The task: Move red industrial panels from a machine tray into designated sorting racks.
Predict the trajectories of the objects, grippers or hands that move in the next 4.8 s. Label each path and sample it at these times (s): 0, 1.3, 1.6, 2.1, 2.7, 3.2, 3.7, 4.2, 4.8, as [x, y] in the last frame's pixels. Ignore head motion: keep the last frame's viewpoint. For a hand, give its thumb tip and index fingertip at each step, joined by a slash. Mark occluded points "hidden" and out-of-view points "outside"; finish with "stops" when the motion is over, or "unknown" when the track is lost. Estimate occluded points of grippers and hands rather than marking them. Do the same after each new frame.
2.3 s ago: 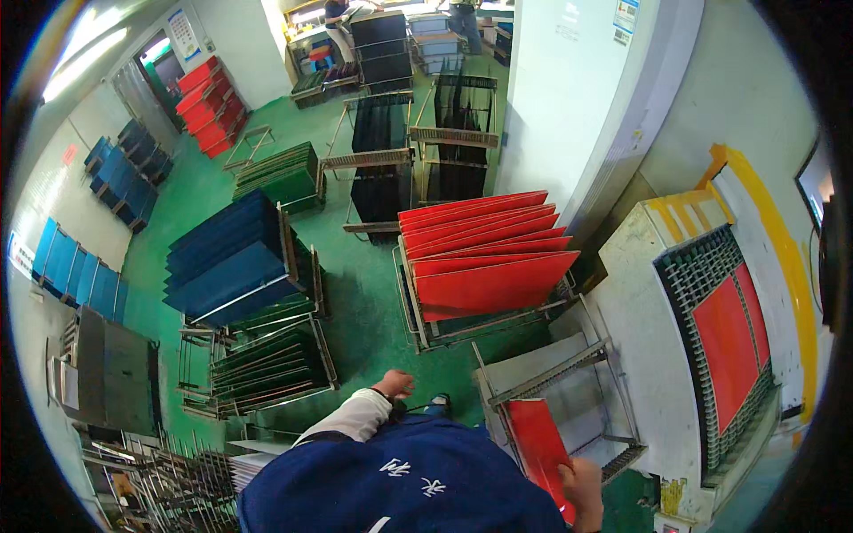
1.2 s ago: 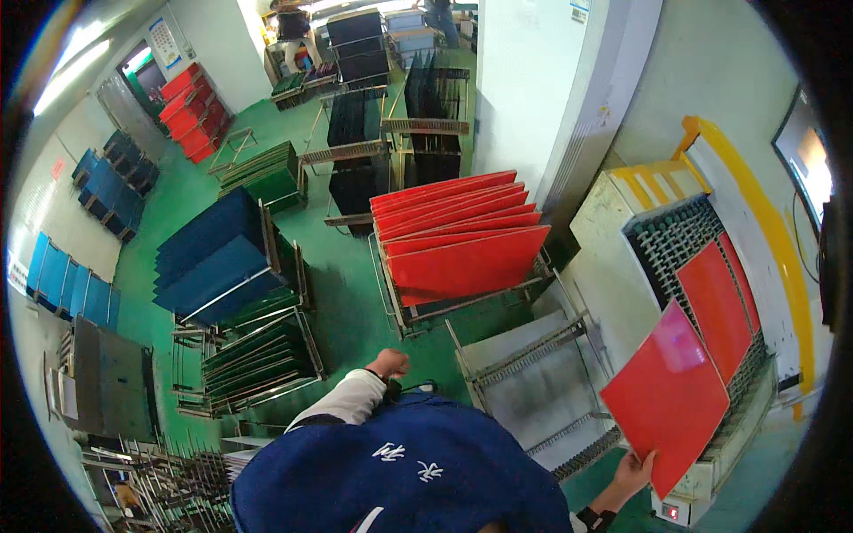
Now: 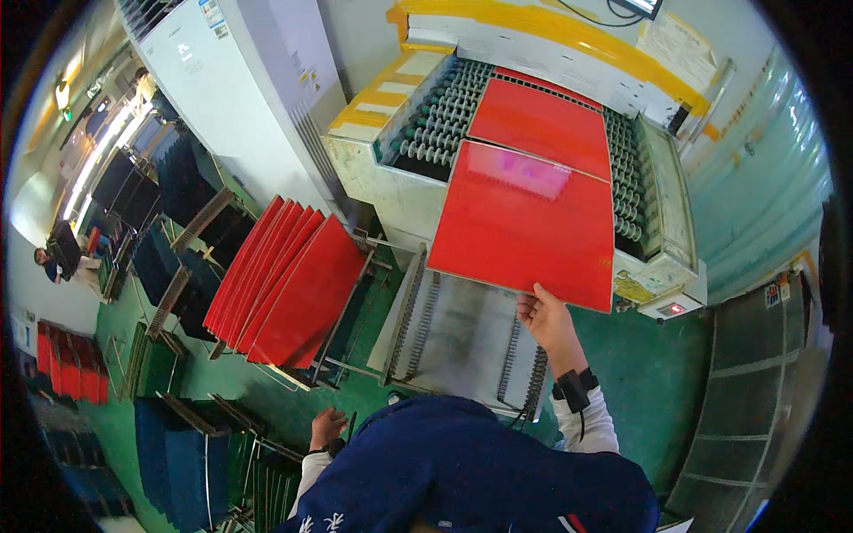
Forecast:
red panel: [528, 224] [528, 209] [529, 207] [525, 211] [527, 202] [527, 193] [529, 189] [532, 184] [537, 179]
right hand: [541, 285]/[533, 288] [538, 268]/[529, 273] [540, 265]/[531, 269] [545, 256]/[536, 260] [546, 244]/[536, 248] [546, 234]/[536, 236] [547, 229]/[538, 231] [548, 223]/[538, 222] [545, 222]/[534, 223]

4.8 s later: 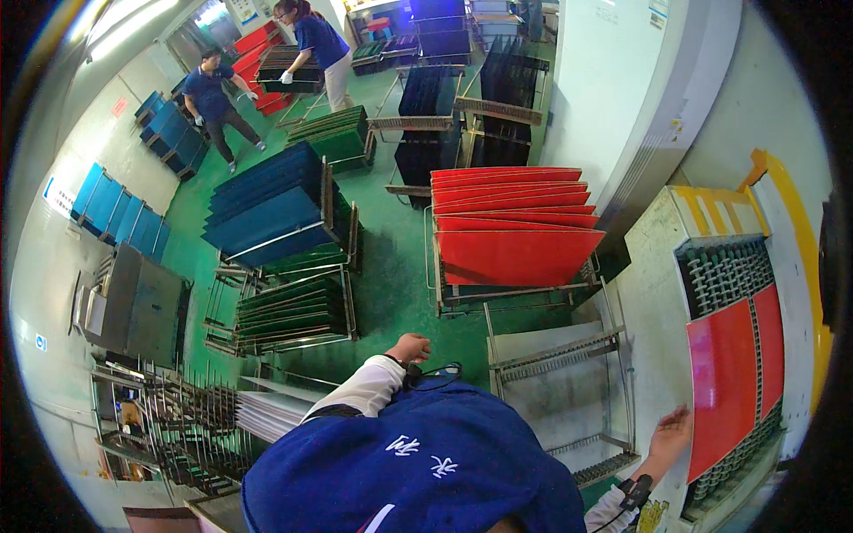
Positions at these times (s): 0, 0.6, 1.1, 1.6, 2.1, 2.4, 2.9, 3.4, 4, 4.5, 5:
red panel: [724, 386] [727, 356] stops
slotted metal rack: [562, 400] [562, 400] [562, 400] [562, 400] [566, 412] [562, 409] [550, 407] [557, 411] [541, 411] [548, 410] [549, 409]
left hand: [429, 341]/[428, 342] [431, 334]/[430, 339] [517, 318]/[512, 314] [532, 347]/[532, 331] [540, 375]/[540, 359] [534, 374]/[542, 359] [516, 381]/[530, 366] [505, 381]/[514, 365] [506, 375]/[516, 360] stops
right hand: [691, 415]/[686, 407] [633, 434]/[625, 430] [545, 460]/[541, 463] [507, 470]/[490, 476] [490, 415]/[483, 430] [491, 421]/[496, 433] [480, 441]/[489, 444] [498, 433]/[504, 439] [610, 357]/[608, 372] [617, 363]/[618, 366] [615, 370]/[614, 370]

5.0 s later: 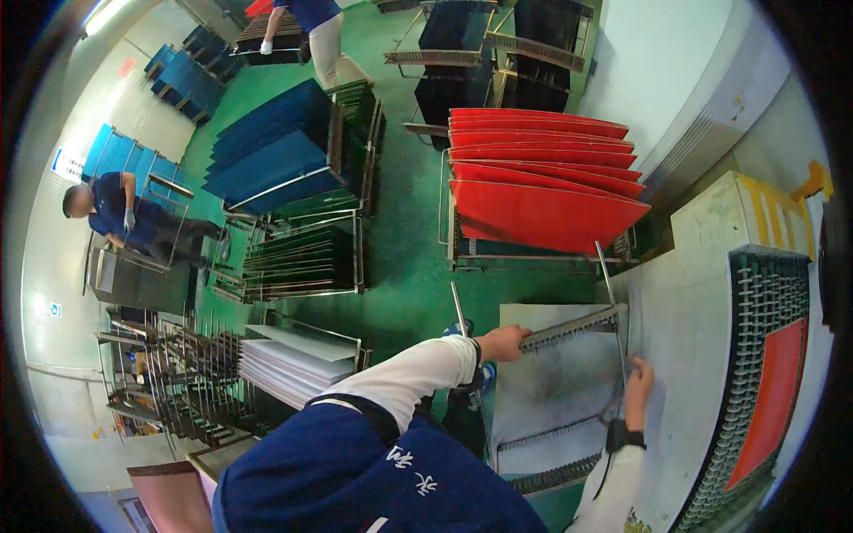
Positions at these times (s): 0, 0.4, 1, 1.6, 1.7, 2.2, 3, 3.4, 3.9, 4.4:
slotted metal rack: [557, 400] [556, 402] [557, 413] [472, 274] [360, 224] [222, 256] [164, 228] [149, 224] [183, 233] [216, 240]
left hand: [517, 352]/[532, 336] [522, 352]/[535, 333] [513, 372]/[540, 351] [317, 266]/[315, 226] [251, 252]/[241, 214] [216, 328]/[211, 322] [179, 287]/[177, 286] [164, 264]/[163, 264] [196, 268]/[195, 276] [224, 276]/[228, 283]
right hand: [635, 372]/[634, 370] [600, 487]/[613, 489] [570, 451]/[582, 450] [538, 382]/[549, 377] [469, 308]/[494, 288] [283, 201]/[284, 193] [165, 166]/[171, 159] [138, 172]/[140, 164] [205, 201]/[212, 200] [236, 229]/[244, 231]

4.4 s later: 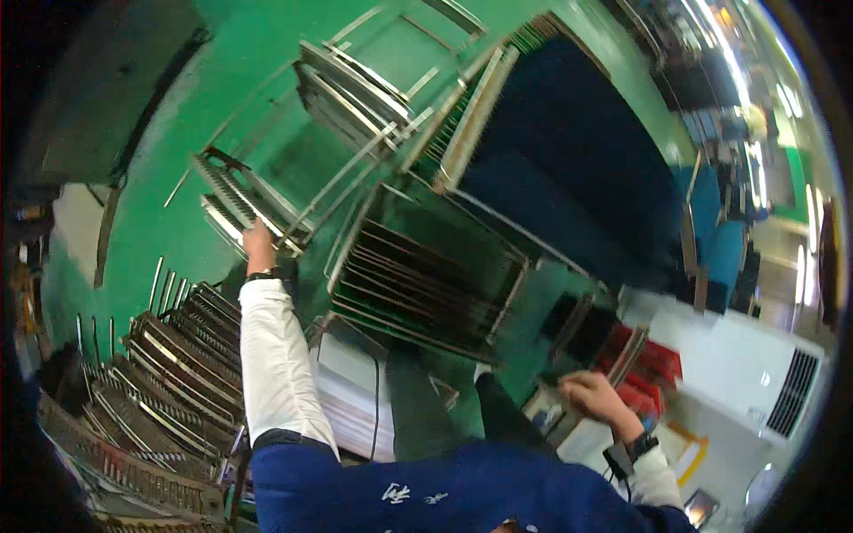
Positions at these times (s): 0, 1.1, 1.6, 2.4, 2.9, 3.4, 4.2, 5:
slotted metal rack: [296, 153] [356, 209] stops
red panel: [631, 405] [631, 405] [631, 405] [632, 405] [670, 431] [653, 471] [621, 506] [628, 501]
left hand: [261, 217]/[260, 228] [423, 366]/[420, 364] [473, 375]/[468, 373] [531, 408]/[525, 404] [541, 379]/[536, 375] [574, 354]/[569, 353] [590, 376]/[586, 375] [581, 394]/[580, 389]
right hand: [568, 387]/[565, 384] [576, 409]/[569, 409] [641, 420]/[638, 420] [639, 413]/[639, 412] [683, 446]/[683, 445] [642, 513]/[642, 510] [605, 524]/[604, 523] [622, 505]/[621, 508]

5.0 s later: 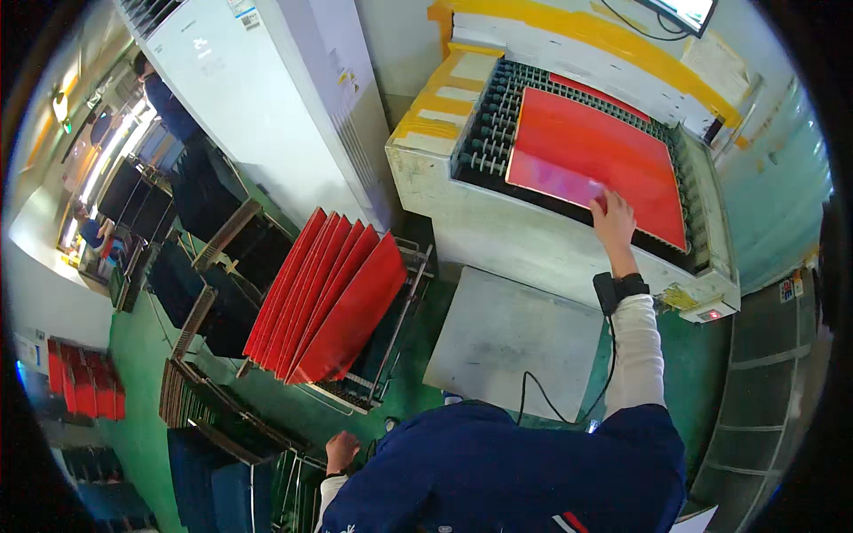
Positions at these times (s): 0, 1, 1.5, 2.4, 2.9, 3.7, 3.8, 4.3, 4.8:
red panel: [596, 160] [599, 148] [601, 123] stops
red panel: [352, 313] [352, 313] [351, 319] [365, 309] [384, 265] [611, 248] [606, 242] [589, 241] [590, 239]
left hand: [352, 438]/[350, 435] [351, 441]/[353, 439] [332, 442]/[335, 440] [330, 462]/[333, 461] [333, 434]/[337, 432] [338, 408]/[340, 408] [336, 406]/[339, 408] [346, 424]/[342, 421] [354, 419]/[351, 413]
right hand: [597, 204]/[609, 194] [576, 186]/[582, 179] [368, 306]/[361, 293] [348, 302]/[346, 300] [450, 256]/[441, 239] [635, 327]/[632, 320] [627, 321]/[626, 315] [608, 309]/[607, 303] [609, 300]/[608, 299]

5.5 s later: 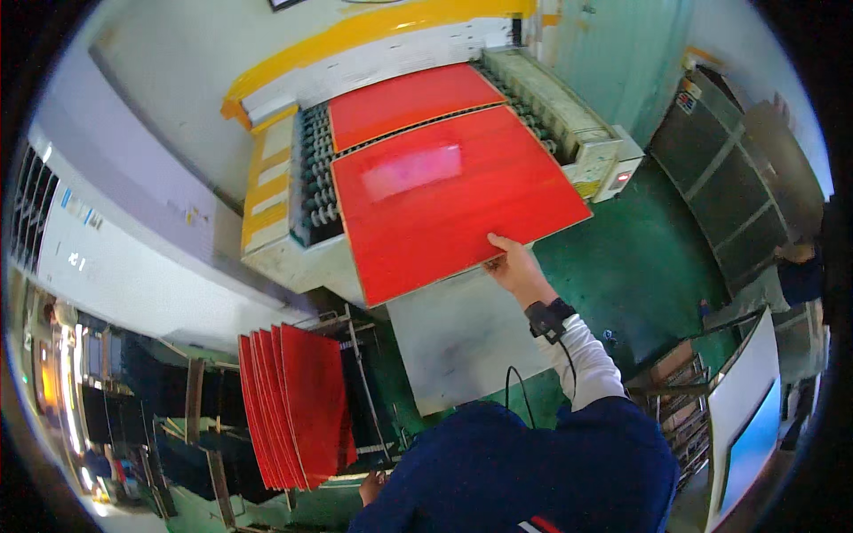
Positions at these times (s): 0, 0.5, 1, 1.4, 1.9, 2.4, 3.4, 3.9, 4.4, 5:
red panel: [450, 200] [449, 194] [439, 183] [439, 181] [438, 177] [432, 170] [399, 176] stops
left hand: [386, 476]/[379, 479] [376, 466]/[377, 467] [388, 475]/[381, 474] [377, 473]/[378, 473] [391, 478]/[381, 476] [389, 481]/[387, 482] [380, 505]/[384, 500] [400, 532]/[402, 528] stops
right hand: [492, 235]/[492, 233] [490, 227]/[489, 226] [481, 218]/[481, 218] [481, 212]/[481, 214] [479, 209]/[478, 211] [476, 202]/[474, 203] [364, 316]/[363, 324] [298, 408]/[289, 398] [294, 399]/[282, 396] [309, 392]/[308, 390]

